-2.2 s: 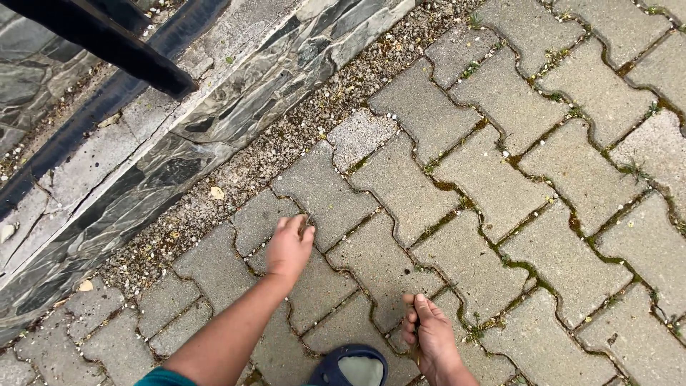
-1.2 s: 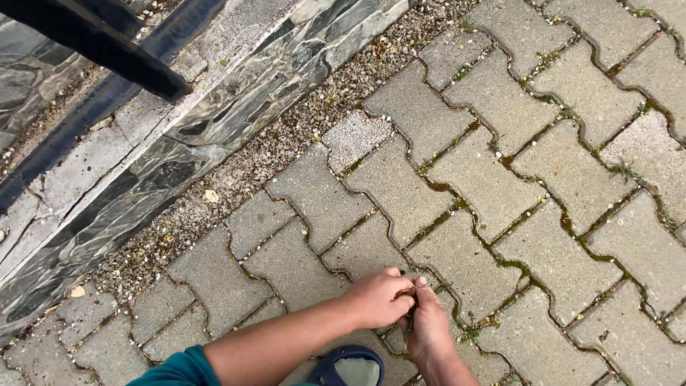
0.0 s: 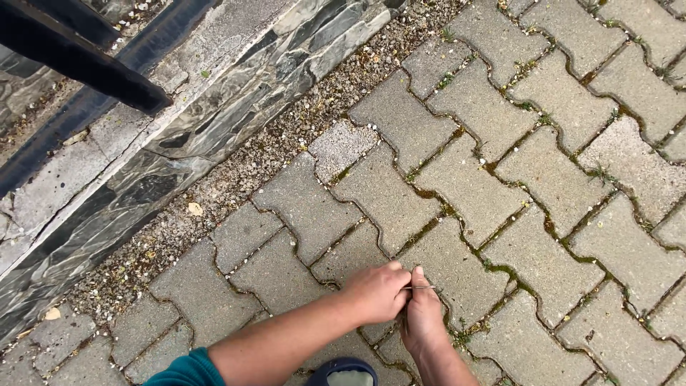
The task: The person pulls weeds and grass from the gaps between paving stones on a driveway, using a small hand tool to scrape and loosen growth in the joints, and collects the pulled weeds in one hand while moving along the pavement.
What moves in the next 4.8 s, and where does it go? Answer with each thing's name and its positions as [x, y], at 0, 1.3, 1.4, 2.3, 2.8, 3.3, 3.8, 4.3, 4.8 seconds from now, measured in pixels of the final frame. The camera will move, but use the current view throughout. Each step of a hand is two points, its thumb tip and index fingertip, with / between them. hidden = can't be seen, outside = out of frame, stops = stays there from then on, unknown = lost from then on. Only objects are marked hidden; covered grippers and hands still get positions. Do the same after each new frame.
small thin metal weeding tool: [416, 287] [411, 267] [437, 287] [412, 179] [452, 262] [425, 185] [436, 201] [448, 218] [448, 216]
bunch of pulled weeds: [405, 313] [413, 290] [421, 305] [448, 295] [443, 284] [457, 291] [447, 283] [462, 309] [459, 314]
left hand: [410, 293]/[402, 289] [405, 273]/[404, 270] [426, 290]/[423, 288] [395, 186]/[402, 185] [453, 269]/[446, 267] [395, 183]/[411, 180] [422, 208]/[422, 211] [426, 220]/[436, 208] [438, 214]/[440, 211]
right hand: [418, 267]/[392, 269] [424, 265]/[405, 270] [435, 266]/[409, 268] [443, 276]/[444, 267] [463, 246]/[437, 250] [464, 270]/[454, 266] [459, 260]/[441, 259] [472, 281]/[462, 272] [465, 289]/[456, 281]

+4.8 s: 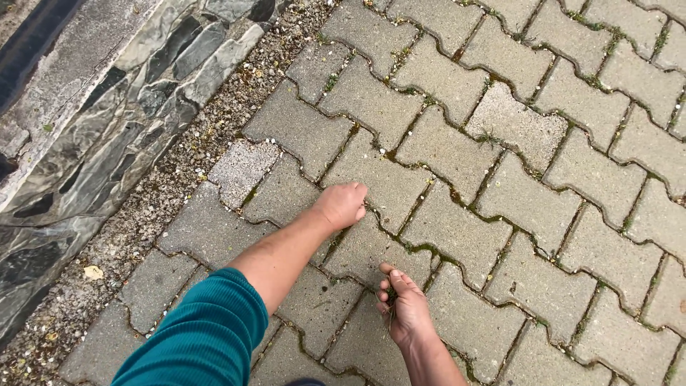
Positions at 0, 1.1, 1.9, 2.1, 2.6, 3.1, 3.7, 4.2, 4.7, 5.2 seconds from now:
small thin metal weeding tool: [367, 205] [391, 210] [384, 310] [333, 250] [349, 273] [367, 299] [338, 300] [339, 251] [347, 304] [386, 369]
bunch of pulled weeds: [391, 297] [397, 301] [375, 330] [385, 322] [383, 323] [372, 322] [387, 347] [385, 345] [384, 345] [374, 382]
left hand: [357, 205]/[358, 202] [369, 216]/[368, 204] [376, 314]/[374, 317] [331, 250]/[337, 228] [326, 239]/[332, 248] [365, 306]/[360, 306] [325, 285]/[329, 292] [336, 264]/[339, 264] [342, 287]/[343, 288] [374, 366]/[372, 360]
right hand: [391, 272]/[383, 266] [409, 270]/[393, 274] [384, 285]/[373, 293] [390, 299]/[378, 306] [389, 298]/[375, 304] [383, 291]/[359, 302] [389, 322]/[375, 332] [388, 320]/[375, 329] [388, 319]/[374, 329] [380, 328]/[369, 339]

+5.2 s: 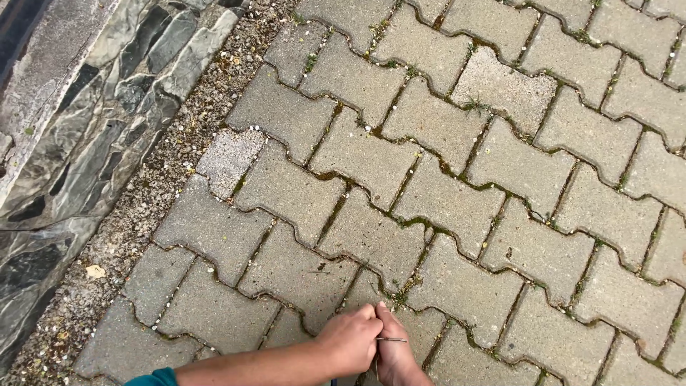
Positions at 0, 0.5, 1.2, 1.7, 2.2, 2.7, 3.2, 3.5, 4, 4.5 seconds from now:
small thin metal weeding tool: [388, 340] [380, 271] [367, 299] [348, 278] [357, 272] [367, 267] [375, 263] [376, 258] [369, 255] [382, 258]
bunch of pulled weeds: [377, 354] [406, 335] [399, 358] [425, 343] hidden hidden hidden hidden hidden hidden
left hand: [375, 338]/[374, 333] [361, 276]/[362, 265] [381, 299]/[375, 304] [340, 283]/[342, 279] [339, 273]/[337, 278] [351, 272]/[350, 274] [375, 276]/[360, 260] [376, 271]/[360, 263] [373, 273]/[356, 260] [366, 273]/[365, 264]
right hand: [380, 303]/[370, 313] [412, 306]/[400, 323] [392, 330]/[388, 316] [423, 319]/[418, 310] [444, 303]/[436, 323] stops

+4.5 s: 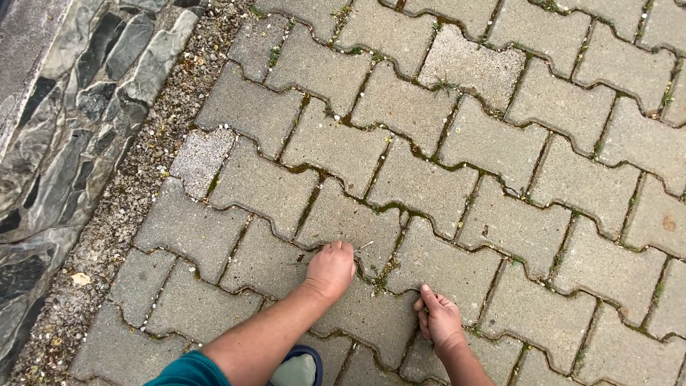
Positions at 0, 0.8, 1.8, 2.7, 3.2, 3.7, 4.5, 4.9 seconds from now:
small thin metal weeding tool: [362, 247] [389, 326] [377, 304] [347, 250] [379, 279] [394, 286] [391, 274] [392, 286]
bunch of pulled weeds: hidden [391, 349] [404, 334] [401, 329] [400, 327] [423, 320] hidden hidden
left hand: [347, 262]/[346, 254] [385, 345]/[401, 327] [372, 299]/[382, 305] [346, 259]/[348, 272] [358, 287]/[368, 275] [366, 293]/[379, 285] [380, 283]/[375, 273] [359, 281]/[375, 283]
right hand: [424, 286]/[419, 306] [397, 318]/[390, 318] [406, 310]/[396, 310] [379, 284]/[386, 284] [388, 323]/[391, 326] [414, 317]/[429, 319] [388, 293]/[401, 295] [396, 292]/[403, 295]

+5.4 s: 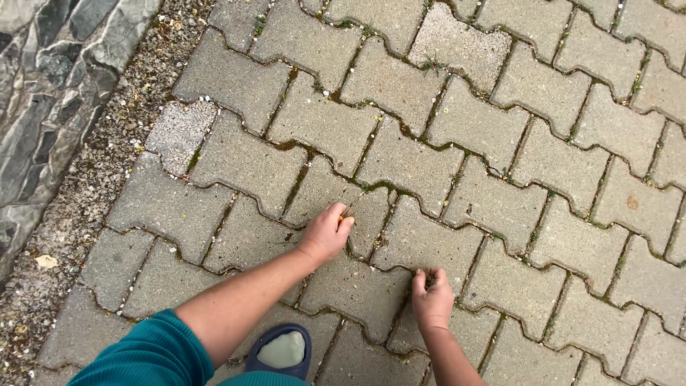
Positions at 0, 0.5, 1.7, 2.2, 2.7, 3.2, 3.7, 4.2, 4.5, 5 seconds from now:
small thin metal weeding tool: [345, 213] [366, 262] [393, 273] [468, 305] [448, 360] hidden hidden hidden hidden [476, 356]
bunch of pulled weeds: [429, 281] [417, 284] [400, 324] [641, 380] hidden hidden hidden hidden hidden outside
left hand: [349, 218]/[346, 217] [338, 266]/[352, 261] [381, 296]/[382, 282] [459, 308]/[449, 307] [448, 371]/[440, 372] outside outside outside outside [477, 365]/[469, 364]
right hand: [419, 273]/[422, 275] [401, 279]/[406, 281] [409, 315]/[405, 304] [648, 360]/[635, 343] [540, 367]/[528, 361] outside outside outside outside outside

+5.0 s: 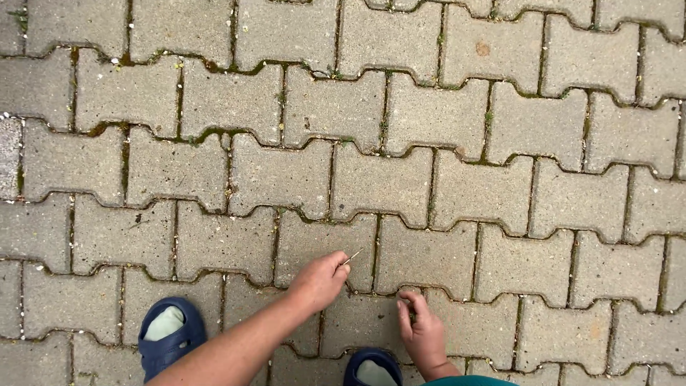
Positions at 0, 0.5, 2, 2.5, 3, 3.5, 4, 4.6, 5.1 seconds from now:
small thin metal weeding tool: [349, 259] [345, 269] [370, 160] [355, 213] [347, 248] [275, 235] hidden hidden hidden
bunch of pulled weeds: [411, 311] hidden [462, 262] [428, 226] [431, 236] [410, 259] [397, 265] [396, 269] [389, 279]
left hand: [348, 267]/[348, 269] [345, 278]/[344, 288] [368, 173]/[379, 178] [353, 227]/[358, 238] [348, 262]/[347, 273] [276, 243]/[273, 247] [273, 220]/[279, 221] [308, 208]/[300, 197] [288, 231]/[298, 222]
right hand: [400, 306]/[400, 296] [371, 303]/[372, 302] [451, 255]/[446, 254] [428, 215]/[427, 211] [426, 228]/[430, 226] [399, 244]/[403, 245] [383, 257]/[379, 253] [388, 250]/[381, 248] [375, 262]/[371, 262]

